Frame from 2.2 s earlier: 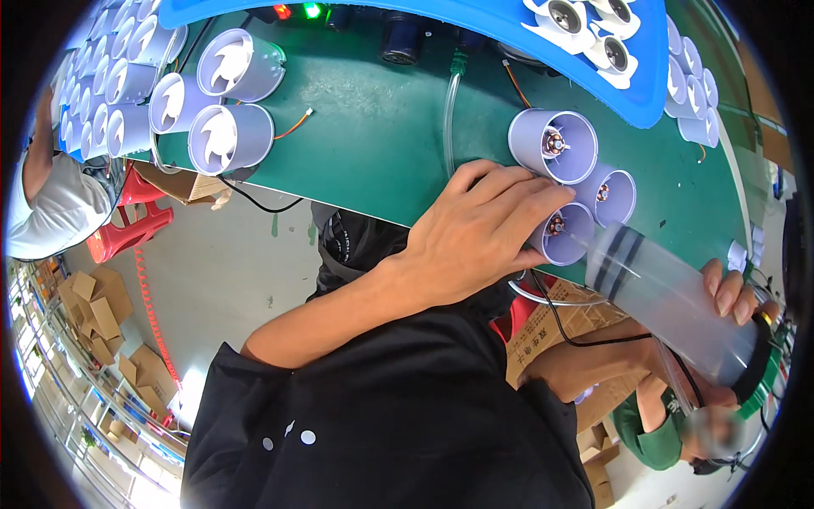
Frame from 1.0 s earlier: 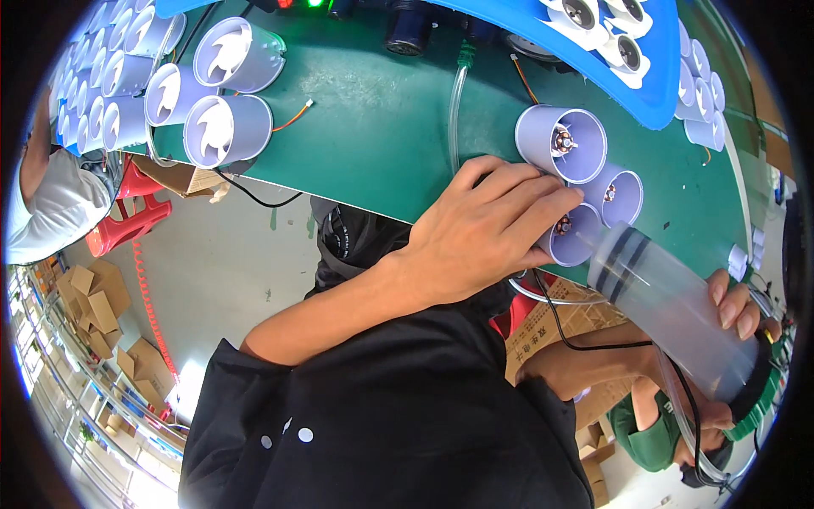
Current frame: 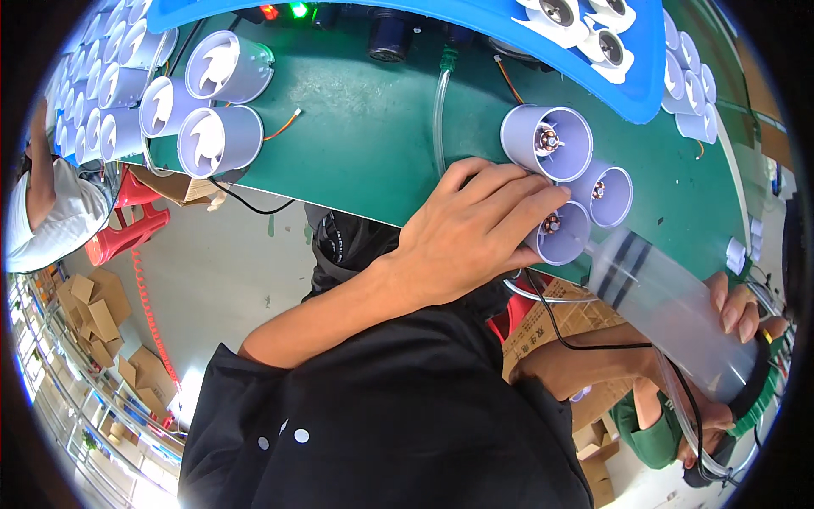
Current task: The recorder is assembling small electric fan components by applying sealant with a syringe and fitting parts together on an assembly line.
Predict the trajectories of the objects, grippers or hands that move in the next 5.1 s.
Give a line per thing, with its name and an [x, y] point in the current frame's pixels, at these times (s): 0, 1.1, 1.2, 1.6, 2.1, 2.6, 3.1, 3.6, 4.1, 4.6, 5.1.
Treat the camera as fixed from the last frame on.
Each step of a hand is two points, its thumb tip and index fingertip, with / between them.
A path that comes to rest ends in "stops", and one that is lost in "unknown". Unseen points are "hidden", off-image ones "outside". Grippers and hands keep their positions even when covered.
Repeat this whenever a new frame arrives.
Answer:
large sealant syringe with green cap: [678, 321] [699, 291] [700, 273] [691, 235] [690, 234] [692, 233] [697, 243] [704, 245] [707, 264] [690, 302] [663, 239]
lavender cylindrical fan housing: [558, 232] [550, 232] [546, 233] [553, 230] [554, 231] [557, 231] [558, 228] [558, 226] [559, 227] [537, 246] [428, 170]
left hand: [528, 256]/[563, 191] [522, 252]/[557, 192] [521, 252]/[556, 191] [522, 255]/[560, 184] [527, 256]/[562, 185] [528, 255]/[564, 183] [529, 257]/[565, 183] [528, 256]/[566, 177] [528, 256]/[566, 180] [512, 267]/[547, 196] [432, 197]/[420, 124]
right hand: [707, 442]/[774, 303] [733, 399]/[761, 306] [734, 397]/[767, 292] [744, 370]/[782, 233] [747, 369]/[782, 228] unknown

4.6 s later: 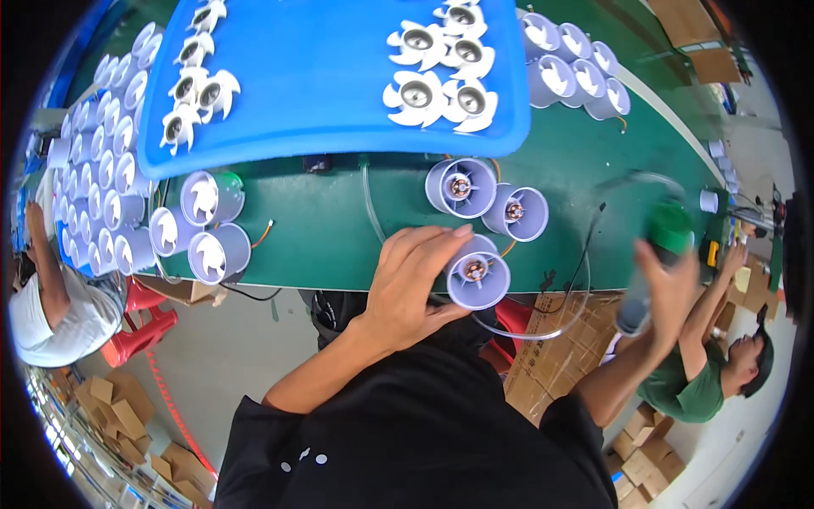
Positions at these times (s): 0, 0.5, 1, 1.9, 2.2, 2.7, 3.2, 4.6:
large sealant syringe with green cap: [655, 265] [612, 222] [624, 256] stops
lavender cylindrical fan housing: [477, 275] [377, 243] [375, 237] [365, 232] [329, 215] [359, 210] [333, 222] hidden
white fan impeller: [417, 42] [417, 42] [384, 38] [318, 38] [329, 123] [346, 212] [313, 228] hidden
left hand: [468, 296]/[466, 235] [388, 261]/[358, 212] [396, 261]/[359, 208] [388, 262]/[351, 196] [359, 249]/[312, 178] [379, 243]/[337, 169] [357, 261]/[303, 191] [414, 244]/[397, 183]
right hand: [646, 244]/[666, 226] [584, 207]/[616, 177] [413, 77]/[408, 59] [368, 75]/[346, 59] [377, 134]/[386, 121] [382, 187]/[388, 175] [462, 201]/[516, 245] [303, 0]/outside

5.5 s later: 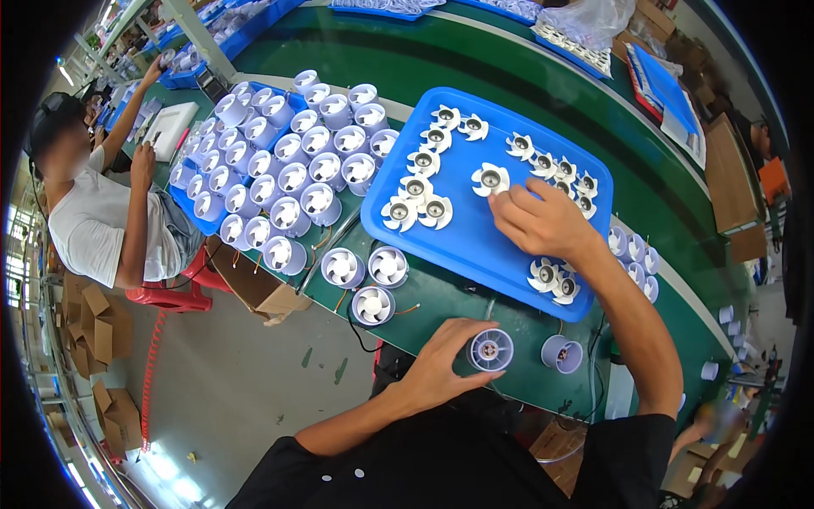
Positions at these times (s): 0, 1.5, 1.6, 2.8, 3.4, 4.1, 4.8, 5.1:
lavender cylindrical fan housing: [490, 350] [303, 228] [258, 209] hidden hidden hidden hidden hidden
lavender cylindrical fan housing: [562, 354] [562, 354] [562, 354] [562, 354] [562, 354] [512, 354] [495, 352] [489, 342]
white fan impeller: [490, 179] [295, 228] [253, 207] hidden hidden hidden hidden hidden
white fan impeller: [435, 211] [435, 211] [435, 211] [435, 211] [445, 202] [559, 295] [496, 354] [486, 343]
left hand: [494, 374]/[496, 326] [326, 257]/[291, 223] [280, 221]/[241, 189] [380, 265]/[389, 255] [549, 387]/[564, 332] [514, 375]/[520, 328] [486, 370]/[503, 328] [494, 366]/[493, 312]
right hand: [509, 213]/[505, 206] [581, 343]/[570, 364] [584, 341]/[571, 362] [499, 241]/[502, 234] [463, 236]/[457, 224] [564, 321]/[567, 314] [504, 364]/[517, 367] [539, 358]/[541, 381]

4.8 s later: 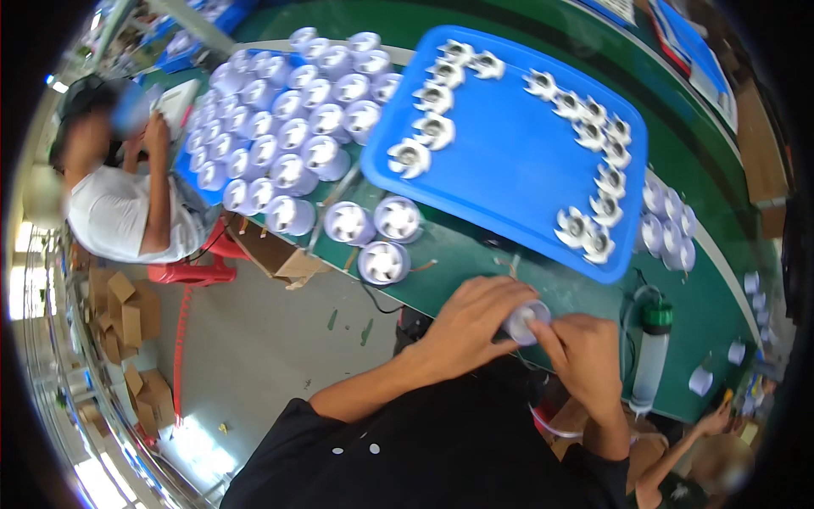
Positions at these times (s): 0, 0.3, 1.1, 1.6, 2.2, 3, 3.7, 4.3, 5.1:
large sealant syringe with green cap: [650, 356] [650, 356] [650, 356] [650, 356] [650, 356] [650, 356] [650, 356] [650, 356] [657, 339]
lavender cylindrical fan housing: [525, 319] [519, 307] [484, 306] [488, 295] [175, 150] hidden hidden hidden hidden
white fan impeller: [525, 322] [515, 310] [485, 306] [478, 302] [171, 150] hidden hidden hidden hidden
lavender cylindrical fan housing: hidden hidden hidden hidden hidden hidden hidden [560, 349] [590, 320]
left hand: [514, 338]/[535, 292] [523, 335]/[524, 273] [472, 331]/[487, 267] [487, 326]/[490, 297] [180, 141]/[163, 151] [318, 220]/[324, 203] [494, 311]/[504, 305] [535, 331]/[562, 281] [535, 335]/[556, 280]
right hand: [534, 334]/[549, 337] [573, 331]/[573, 356] [499, 322]/[506, 319] [556, 311]/[553, 335] [547, 292]/[542, 310] [591, 329]/[593, 325] [713, 379]/[717, 372] [578, 359]/[569, 332] [644, 341]/[680, 321]

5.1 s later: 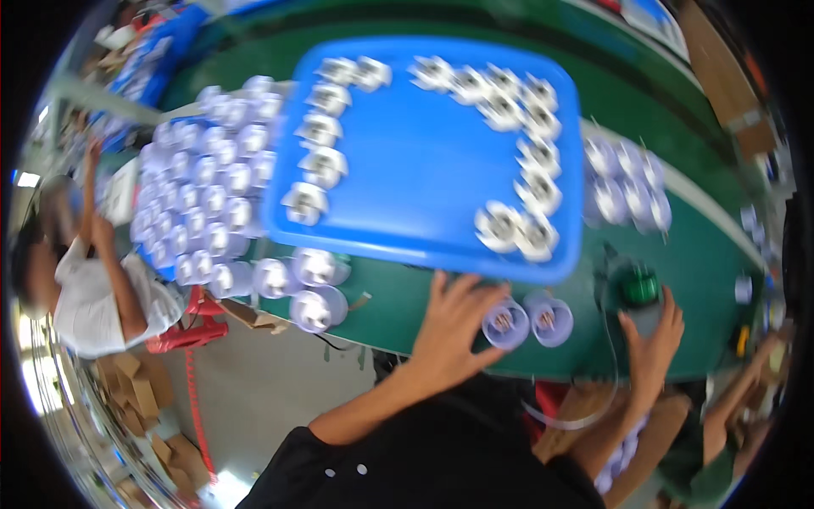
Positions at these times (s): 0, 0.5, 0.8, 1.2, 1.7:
large sealant syringe with green cap: [644, 312] [720, 357] [656, 329] [632, 341] [638, 342]
lavender cylindrical fan housing: [505, 324] [524, 326] [511, 319] [525, 328] [525, 326]
left hand: [500, 345]/[505, 287] [525, 348]/[524, 290] [510, 342]/[510, 293] [516, 352]/[521, 302] [518, 351]/[521, 299]
right hand: [630, 317]/[666, 287] [714, 364]/[745, 320] [726, 383]/[722, 259] [679, 428]/[689, 289] [678, 431]/[707, 279]

